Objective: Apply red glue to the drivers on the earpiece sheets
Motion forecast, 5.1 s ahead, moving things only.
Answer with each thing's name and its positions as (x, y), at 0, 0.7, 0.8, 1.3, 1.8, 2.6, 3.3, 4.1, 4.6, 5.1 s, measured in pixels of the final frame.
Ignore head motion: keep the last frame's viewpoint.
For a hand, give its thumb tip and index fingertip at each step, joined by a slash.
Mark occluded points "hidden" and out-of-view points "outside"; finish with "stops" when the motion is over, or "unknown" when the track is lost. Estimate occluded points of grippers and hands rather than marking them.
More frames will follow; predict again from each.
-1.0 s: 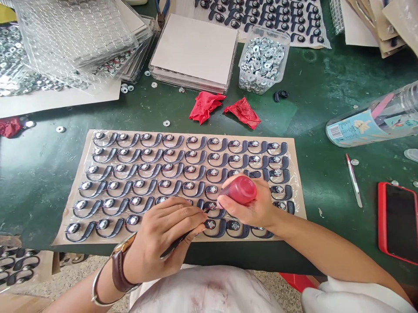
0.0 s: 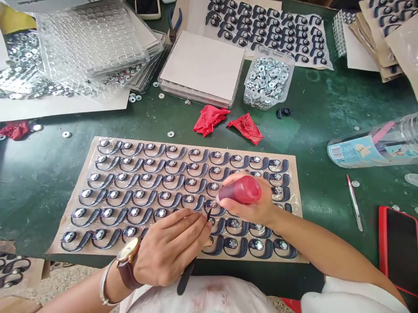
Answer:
red glue squeeze bottle: (241, 190) (243, 189) (241, 186) (242, 184) (240, 185) (248, 165) (236, 169) (238, 163) (241, 163) (237, 168)
black tweezers: (194, 254) (197, 255) (197, 254) (194, 247) (185, 228) (189, 242) (201, 225) (199, 225) (190, 202) (187, 184)
left hand: (204, 242)/(212, 231) (205, 242)/(214, 228) (205, 241)/(214, 228) (201, 234)/(213, 226) (198, 219)/(210, 216) (200, 228)/(213, 218) (203, 218)/(216, 205) (201, 213)/(216, 203) (200, 196)/(215, 192) (201, 185)/(209, 186)
right hand: (219, 202)/(225, 190) (220, 196)/(225, 188) (220, 193)/(226, 188) (222, 188)/(227, 195) (220, 193)/(224, 193) (229, 184)/(233, 175) (216, 177)/(223, 172) (219, 168)/(224, 170) (222, 167)/(227, 174) (217, 178)/(224, 177)

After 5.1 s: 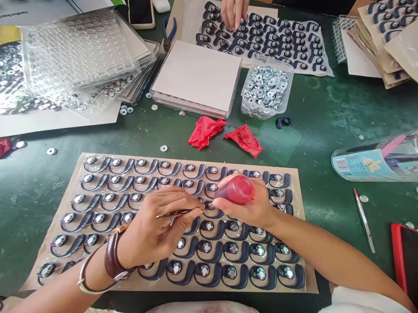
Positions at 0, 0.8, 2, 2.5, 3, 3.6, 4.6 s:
red glue squeeze bottle: (236, 190) (257, 172) (232, 165) (235, 160) (235, 161) (235, 161) (252, 158)
black tweezers: (179, 212) (189, 251) (201, 232) (200, 232) (198, 228) (188, 211) (192, 221)
left hand: (195, 212)/(204, 213) (194, 240)/(213, 228) (204, 222)/(217, 209) (204, 221)/(216, 208) (200, 220)/(216, 207) (196, 203)/(212, 198) (196, 214)/(215, 206)
right hand: (213, 203)/(222, 201) (251, 185)/(248, 194) (211, 176)/(218, 170) (216, 167)/(220, 171) unknown

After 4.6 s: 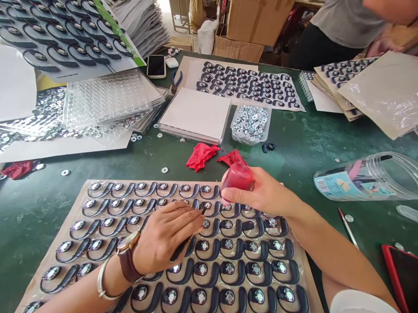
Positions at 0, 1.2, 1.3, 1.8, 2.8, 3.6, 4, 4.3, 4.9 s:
red glue squeeze bottle: (237, 180) (224, 172) (224, 171) (226, 168) (225, 170) (268, 159) (338, 229) (310, 237) (202, 248)
black tweezers: (187, 237) (200, 226) (200, 226) (199, 225) (182, 201) (141, 240) (117, 244) (84, 240) outside
brown sheet of black earpieces: (178, 243) (178, 243) (178, 243) (178, 243) (178, 243) (178, 243) (160, 238) (146, 235) (134, 232)
left hand: (191, 231)/(208, 223) (200, 221)/(211, 209) (200, 221)/(211, 209) (200, 218)/(210, 208) (191, 197)/(201, 195) (157, 246)/(166, 233) (135, 249)/(148, 239) (95, 248)/(118, 237) outside
right hand: (223, 196)/(227, 198) (207, 178)/(213, 177) (208, 175)/(214, 178) (210, 172)/(215, 175) (209, 173)/(216, 181) (273, 153)/(257, 155) (346, 213)/(320, 219) (326, 224)/(298, 229) (184, 254)/(188, 245)

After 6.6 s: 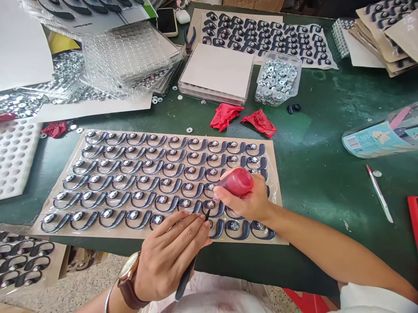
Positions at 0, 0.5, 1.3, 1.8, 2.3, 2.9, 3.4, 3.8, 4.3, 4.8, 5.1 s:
red glue squeeze bottle: (236, 183) (237, 182) (233, 190) (234, 203) (225, 211) (228, 205) (229, 202) (229, 199) (229, 203) (234, 207) (297, 188)
black tweezers: (193, 256) (188, 250) (177, 209) (179, 297) (190, 294) (190, 290) (189, 288) (189, 288) (172, 272) (166, 257) (155, 272)
left hand: (202, 240)/(211, 229) (199, 235)/(210, 227) (193, 208)/(201, 210) (193, 271)/(202, 255) (199, 281)/(207, 258) (200, 276)/(208, 256) (198, 275)/(207, 256) (198, 272)/(208, 255) (190, 254)/(202, 249) (186, 244)/(196, 243) (176, 256)/(188, 246)
right hand: (214, 190)/(221, 191) (216, 189)/(223, 193) (212, 203)/(220, 199) (211, 216)/(218, 209) (204, 227)/(212, 215) (207, 215)/(214, 207) (207, 212)/(216, 207) (209, 208)/(217, 215) (207, 216)/(215, 218) (216, 232)/(219, 209) (316, 193)/(290, 174)

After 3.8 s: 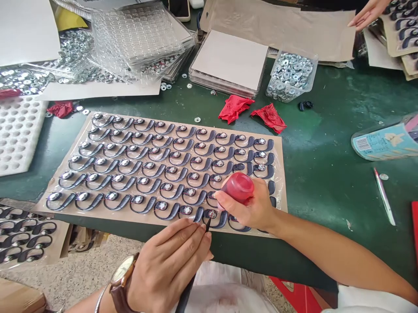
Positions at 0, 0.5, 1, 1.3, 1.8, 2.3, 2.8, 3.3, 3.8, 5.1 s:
red glue squeeze bottle: (237, 188) (236, 192) (245, 194) (305, 183) (308, 182) (308, 182) (308, 182) (308, 182) (306, 187) (239, 104)
black tweezers: (193, 270) (178, 253) (172, 239) (162, 252) (171, 247) (174, 243) (175, 240) (142, 248) (148, 232) (215, 150)
left hand: (203, 256)/(212, 241) (195, 238)/(208, 234) (191, 228)/(202, 228) (181, 239)/(195, 230) (185, 237)/(201, 222) (188, 233)/(203, 218) (188, 232)/(203, 219) (166, 231)/(175, 215) (166, 214)/(177, 200) (218, 144)/(226, 140)
right hand: (216, 196)/(223, 203) (214, 203)/(221, 207) (224, 217)/(227, 196) (323, 189)/(298, 169) (228, 233)/(213, 219) (230, 228)/(214, 216) (231, 229)/(215, 216) (231, 229)/(214, 218) (339, 177)/(305, 164) (222, 110)/(226, 116)

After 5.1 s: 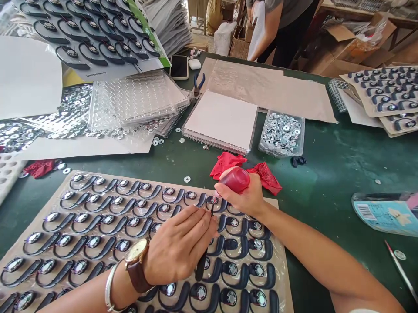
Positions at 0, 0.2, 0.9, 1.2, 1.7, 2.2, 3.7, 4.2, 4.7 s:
red glue squeeze bottle: (234, 181) (234, 182) (236, 178) (238, 177) (238, 177) (240, 178) (244, 200) (235, 203) (237, 198)
black tweezers: (205, 245) (205, 245) (204, 243) (204, 242) (202, 240) (190, 227) (191, 275) (199, 278) (199, 275)
left hand: (209, 237)/(219, 224) (211, 236)/(219, 223) (212, 236)/(219, 223) (212, 233)/(219, 223) (210, 232)/(219, 221) (203, 217)/(216, 214) (199, 260)/(211, 245) (199, 273)/(215, 252) (201, 269)/(215, 249)
right hand: (215, 187)/(220, 186) (215, 187)/(221, 187) (218, 183)/(225, 187) (220, 181)/(226, 185) (220, 179)/(229, 187) (223, 179)/(231, 189) (223, 206)/(229, 198) (215, 210)/(221, 202) (218, 204)/(224, 199)

